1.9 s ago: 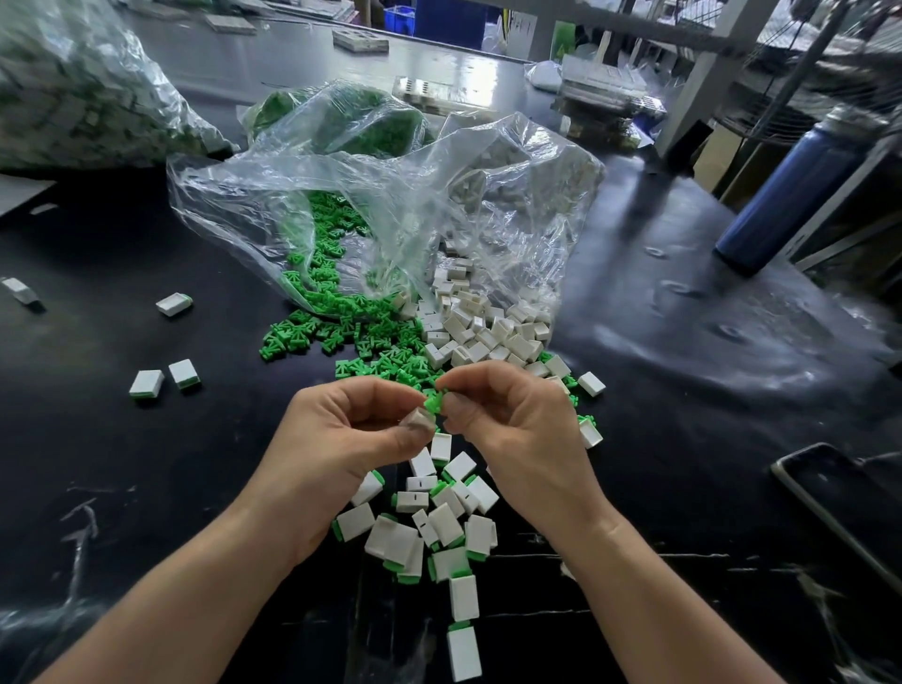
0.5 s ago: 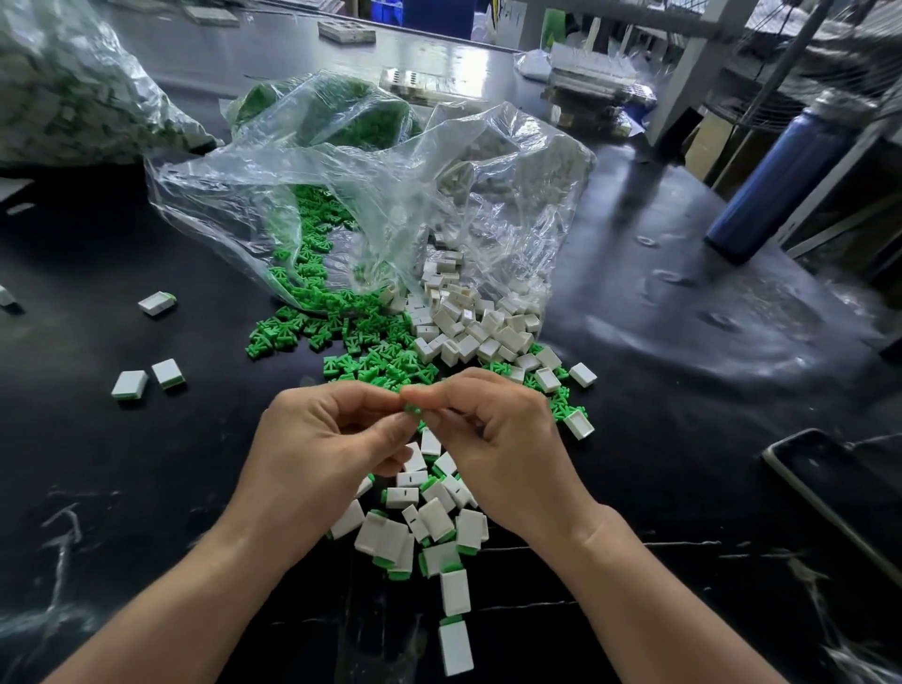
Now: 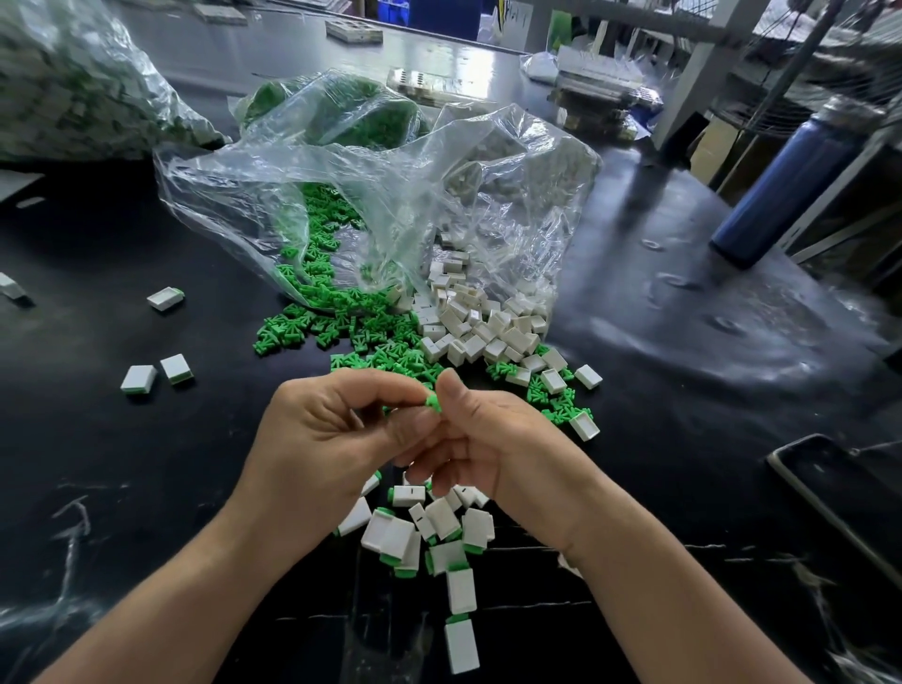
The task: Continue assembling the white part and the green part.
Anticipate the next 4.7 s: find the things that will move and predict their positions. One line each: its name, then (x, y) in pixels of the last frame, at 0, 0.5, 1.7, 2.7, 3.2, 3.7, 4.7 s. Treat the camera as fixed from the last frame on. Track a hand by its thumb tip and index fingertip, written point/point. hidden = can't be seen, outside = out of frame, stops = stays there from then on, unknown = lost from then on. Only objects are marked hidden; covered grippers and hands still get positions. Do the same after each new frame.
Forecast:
left hand: (444, 431)/(444, 393) (458, 435)/(458, 403) (470, 440)/(460, 412) (466, 445)/(466, 425) (454, 444)/(466, 420) (457, 439)/(469, 419) (445, 435)/(458, 419)
right hand: (430, 374)/(396, 441) (434, 367)/(418, 458) (434, 379)/(391, 468) (437, 390)/(439, 459) (434, 383)/(435, 488) (431, 387)/(401, 478) (435, 370)/(417, 471)

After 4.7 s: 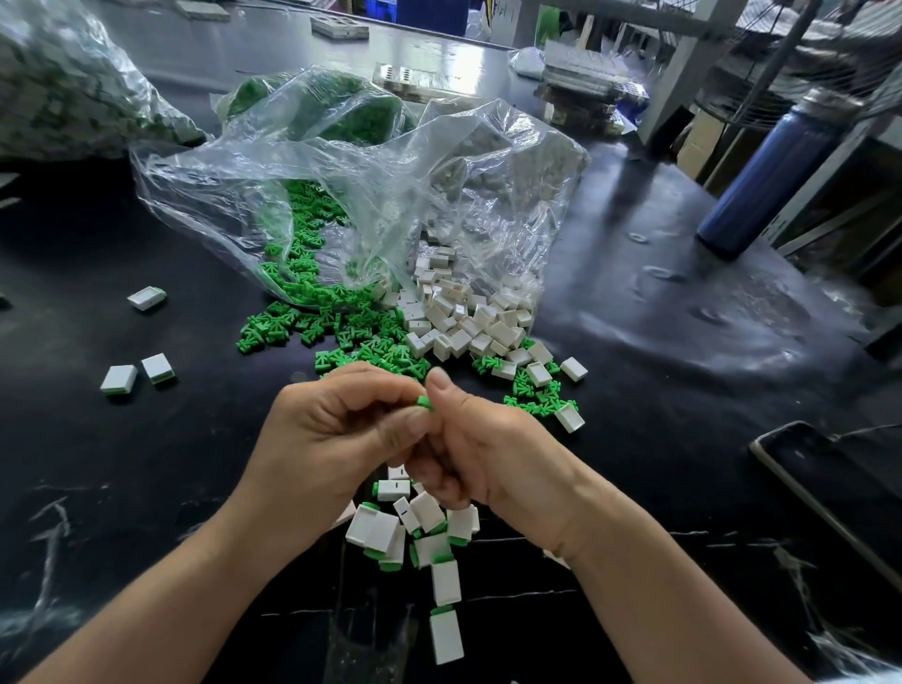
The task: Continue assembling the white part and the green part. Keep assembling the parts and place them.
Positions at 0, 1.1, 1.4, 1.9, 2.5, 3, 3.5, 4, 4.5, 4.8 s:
white plastic housing: hidden (415, 429) (415, 430) hidden hidden (427, 414) (416, 406) (423, 548) stops
green plastic clip: (424, 402) (413, 412) hidden hidden hidden (426, 392) (422, 394) (420, 457) (418, 527) (418, 527)
white plastic housing: (517, 357) (517, 357) (517, 357) (517, 357) (517, 357) (517, 357) (517, 357) (517, 357) (517, 357) (503, 369)
left hand: (426, 428)/(439, 411) (417, 419)/(436, 412) (420, 439)/(446, 422) (409, 429)/(436, 419) (411, 425)/(440, 416) (440, 440)/(447, 396) (406, 415)/(402, 392) (344, 375)/(348, 367) (371, 404)/(372, 367) (366, 406)/(361, 386)
right hand: (414, 363)/(398, 463) (412, 386)/(382, 453) (411, 386)/(368, 449) (395, 388)/(366, 430) (396, 389)/(368, 442) (439, 353)/(430, 457) (383, 423)/(387, 393) (397, 432)/(399, 446) (516, 353)/(514, 341) (502, 367)/(504, 346)

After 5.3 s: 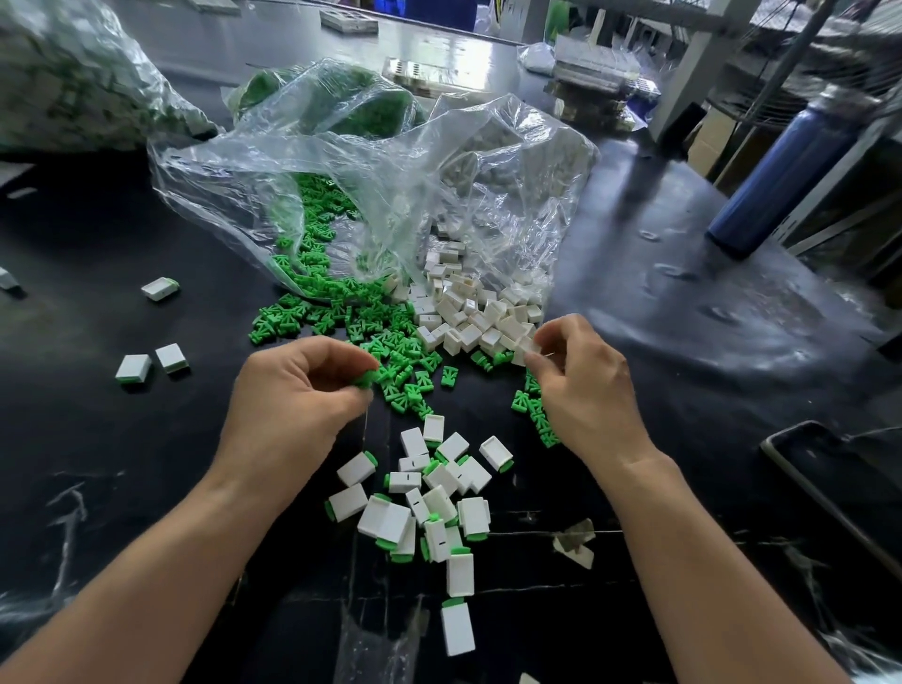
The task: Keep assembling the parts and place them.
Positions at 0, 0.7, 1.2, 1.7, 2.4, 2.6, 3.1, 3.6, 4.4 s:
white plastic housing: (524, 351) (435, 387) (450, 393) (427, 390) (416, 396) (420, 400) (424, 405) (421, 404) hidden
green plastic clip: (365, 379) (418, 392) (435, 392) (441, 371) (462, 367) (450, 376) (436, 392) stops
left hand: (375, 389)/(385, 364) (420, 406)/(434, 403) (433, 417)/(430, 402) (421, 402)/(429, 388) (436, 415)/(439, 397) (438, 413)/(440, 399) (441, 418)/(438, 401) (437, 414)/(436, 397) (443, 415)/(447, 390)
right hand: (520, 348)/(527, 339) (435, 395)/(434, 335) (431, 396)/(419, 374) (440, 370)/(443, 365) (450, 367)/(447, 356) (443, 371)/(445, 357) (428, 385)/(431, 375) (427, 397)/(419, 376) (435, 367)/(406, 419)

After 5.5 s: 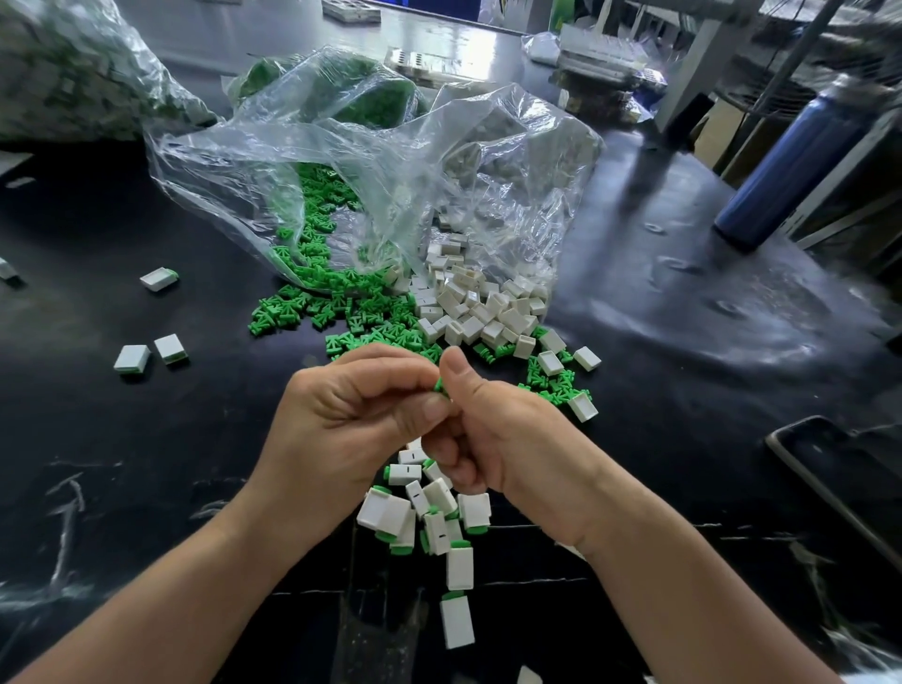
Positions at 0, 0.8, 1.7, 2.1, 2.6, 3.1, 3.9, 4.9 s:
left hand: (444, 410)/(458, 397) (450, 420)/(463, 393) (447, 411)/(463, 385) (433, 411)/(468, 403) (442, 422)/(475, 402) (431, 414)/(466, 405) (427, 405)/(461, 406) (432, 404)/(465, 396)
right hand: (447, 357)/(430, 439) (446, 361)/(425, 442) (436, 368)/(413, 443) (421, 379)/(397, 440) (418, 385)/(374, 399) (419, 384)/(373, 395) (416, 387)/(373, 400) (417, 382)/(367, 400)

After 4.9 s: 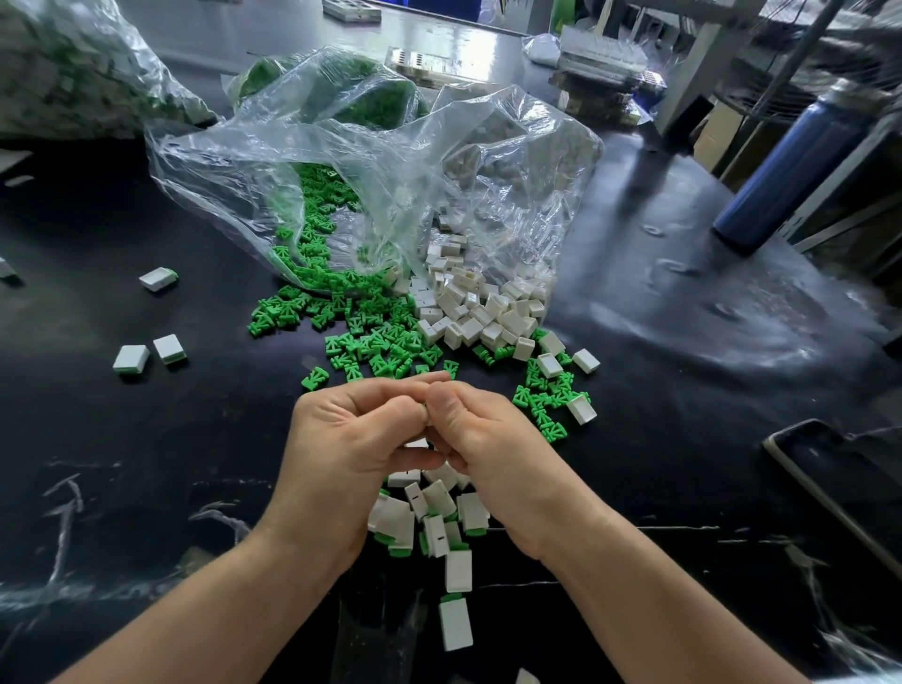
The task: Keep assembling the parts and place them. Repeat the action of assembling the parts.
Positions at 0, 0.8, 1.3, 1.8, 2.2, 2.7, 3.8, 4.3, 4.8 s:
white plastic housing: hidden (440, 392) (456, 395) (447, 430) (441, 457) stops
green plastic clip: hidden (438, 370) (449, 376) (445, 430) (442, 471) stops
white plastic housing: (523, 348) (523, 348) (523, 348) (523, 348) (525, 349) (514, 344) hidden (417, 387) (430, 394)
green plastic clip: (314, 378) (314, 378) (315, 379) (315, 379) (315, 380) hidden (437, 381) (458, 372) (448, 378)
left hand: (431, 407)/(464, 399) (442, 393)/(463, 369) (331, 339)/(347, 324) (326, 361)/(332, 339) (319, 374)/(326, 367) (405, 379)/(414, 367) (438, 403)/(443, 408) (429, 412)/(428, 361) (437, 414)/(446, 392)
right hand: (416, 384)/(366, 402) (437, 361)/(423, 411) (444, 366)/(447, 393) (433, 420)/(420, 426) (526, 336)/(528, 315) (511, 337)/(513, 338) (408, 405)/(402, 367) (458, 362)/(450, 353) (443, 373)/(439, 366)

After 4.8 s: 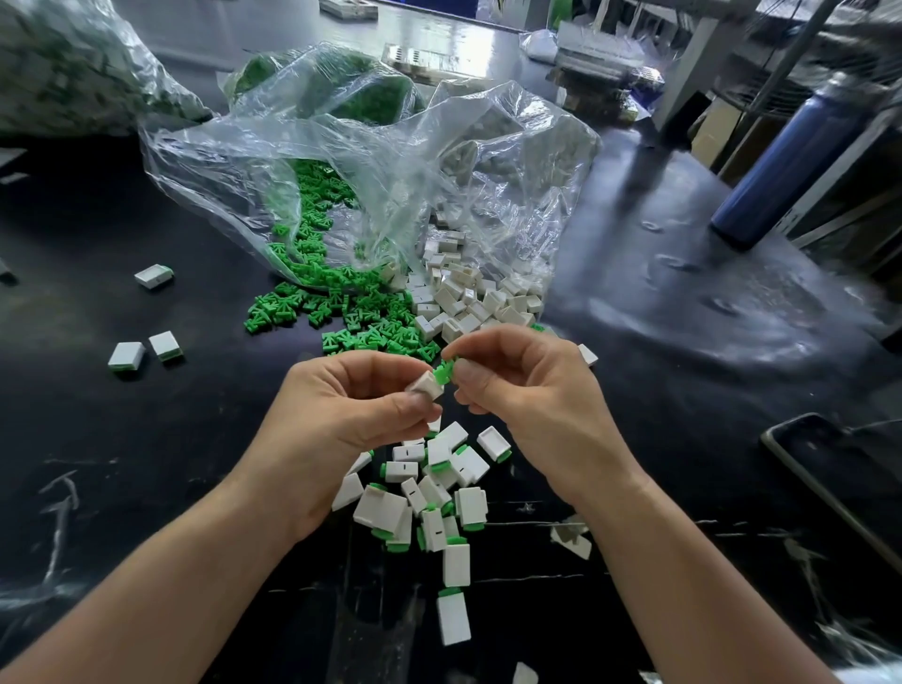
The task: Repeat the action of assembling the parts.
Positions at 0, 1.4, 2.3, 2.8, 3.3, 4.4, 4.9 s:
white plastic housing: (426, 386) (429, 410) (423, 396) hidden hidden hidden (445, 398)
green plastic clip: (444, 372) (432, 399) (421, 386) (424, 370) (436, 390) (438, 384) (439, 383)
left hand: (434, 408)/(443, 387) (436, 421)/(435, 408) (428, 414)/(426, 399) (435, 392)/(442, 368) (446, 402)/(450, 363) (462, 412)/(452, 373) (451, 421)/(464, 387)
right hand: (440, 367)/(435, 360) (429, 391)/(417, 385) (422, 386)/(403, 365) (413, 353)/(402, 357) (440, 352)/(406, 435) (425, 357)/(428, 420) (429, 358)/(429, 419)

